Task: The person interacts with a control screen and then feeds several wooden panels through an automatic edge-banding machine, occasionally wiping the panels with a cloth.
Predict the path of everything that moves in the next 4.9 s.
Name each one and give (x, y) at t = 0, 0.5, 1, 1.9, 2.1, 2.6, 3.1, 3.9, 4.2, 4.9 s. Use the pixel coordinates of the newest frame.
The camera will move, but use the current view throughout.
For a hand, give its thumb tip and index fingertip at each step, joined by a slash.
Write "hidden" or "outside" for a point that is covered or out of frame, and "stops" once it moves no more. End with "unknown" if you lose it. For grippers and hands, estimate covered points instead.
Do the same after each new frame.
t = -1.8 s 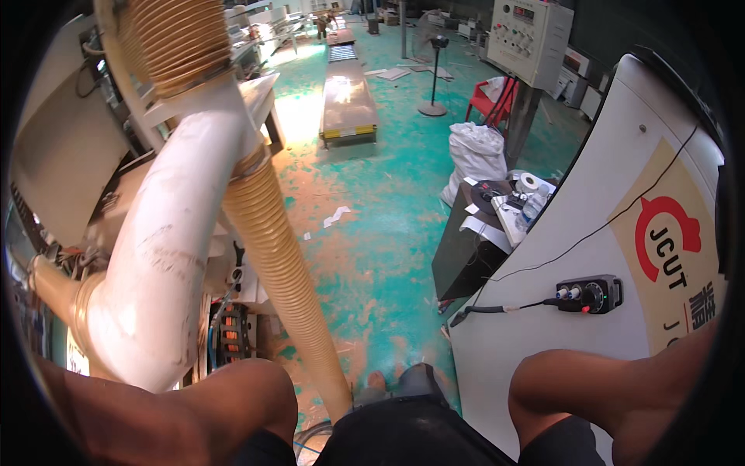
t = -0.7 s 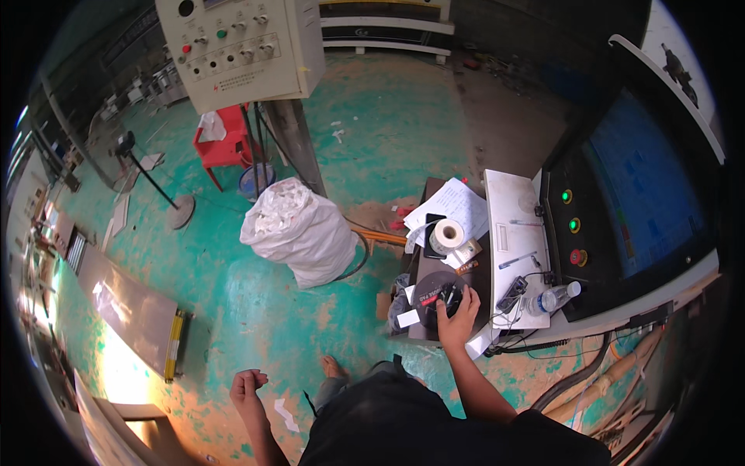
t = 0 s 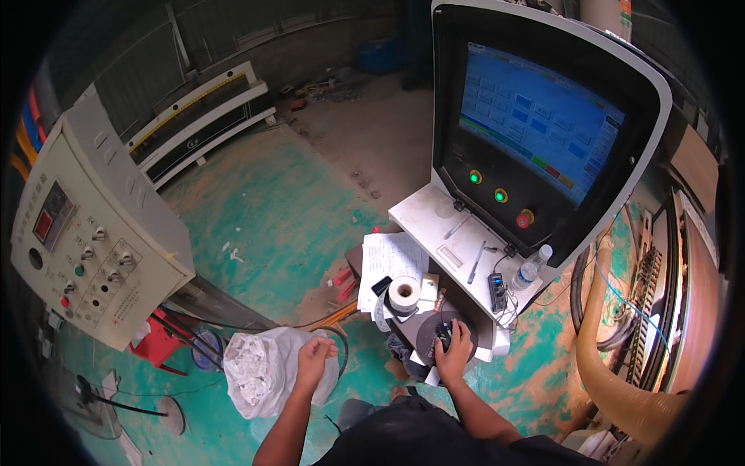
left hand: (327, 343)/(333, 345) (345, 260)/(340, 255) (360, 249)/(355, 252) stops
right hand: (439, 343)/(457, 322) (437, 343)/(455, 326) (436, 342)/(445, 326) (436, 343)/(440, 327) (436, 344)/(441, 327) (436, 343)/(442, 325) (436, 342)/(444, 325) (434, 342)/(446, 325) (438, 339)/(453, 322) (439, 340)/(458, 325)

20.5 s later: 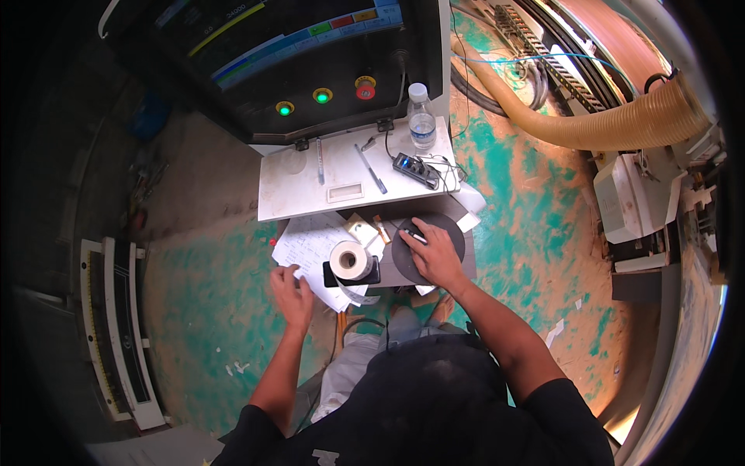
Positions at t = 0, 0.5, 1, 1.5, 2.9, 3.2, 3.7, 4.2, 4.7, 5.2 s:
roll of white printed labels: (349, 261) (349, 261) (347, 260) (349, 247) (341, 240) (340, 239) (336, 237) stops
left hand: (303, 282)/(298, 271) (352, 298)/(352, 291) (363, 276)/(355, 264) (352, 263)/(343, 255) (344, 264)/(337, 248) (343, 262)/(336, 246) (338, 260)/(330, 245) stops

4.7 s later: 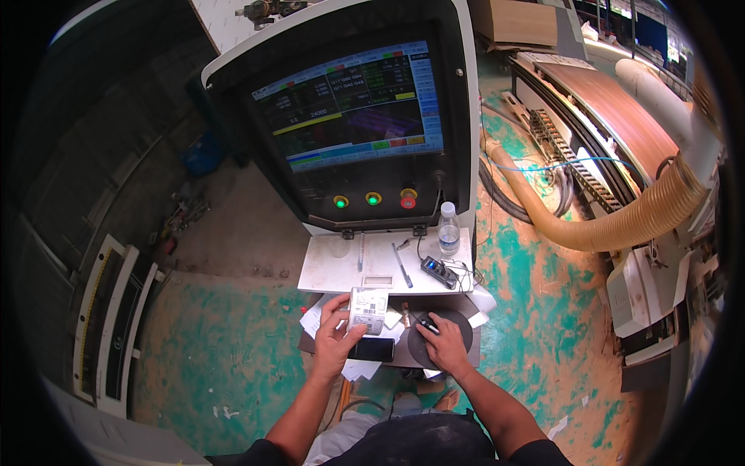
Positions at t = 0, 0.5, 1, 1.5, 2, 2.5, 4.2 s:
roll of white printed labels: (368, 310) (365, 310) (363, 307) (362, 308) (360, 308) (356, 308) (507, 324)
left hand: (366, 328)/(360, 319) (364, 328)/(358, 319) (362, 326)/(357, 314) (360, 328)/(355, 317) (358, 330)/(354, 318) (355, 328)/(349, 316) (501, 361)/(503, 348)
right hand: (429, 344)/(419, 327) (430, 344)/(419, 327) (431, 343)/(421, 327) (431, 344)/(420, 327) (429, 344)/(419, 327) (430, 344)/(419, 327) outside

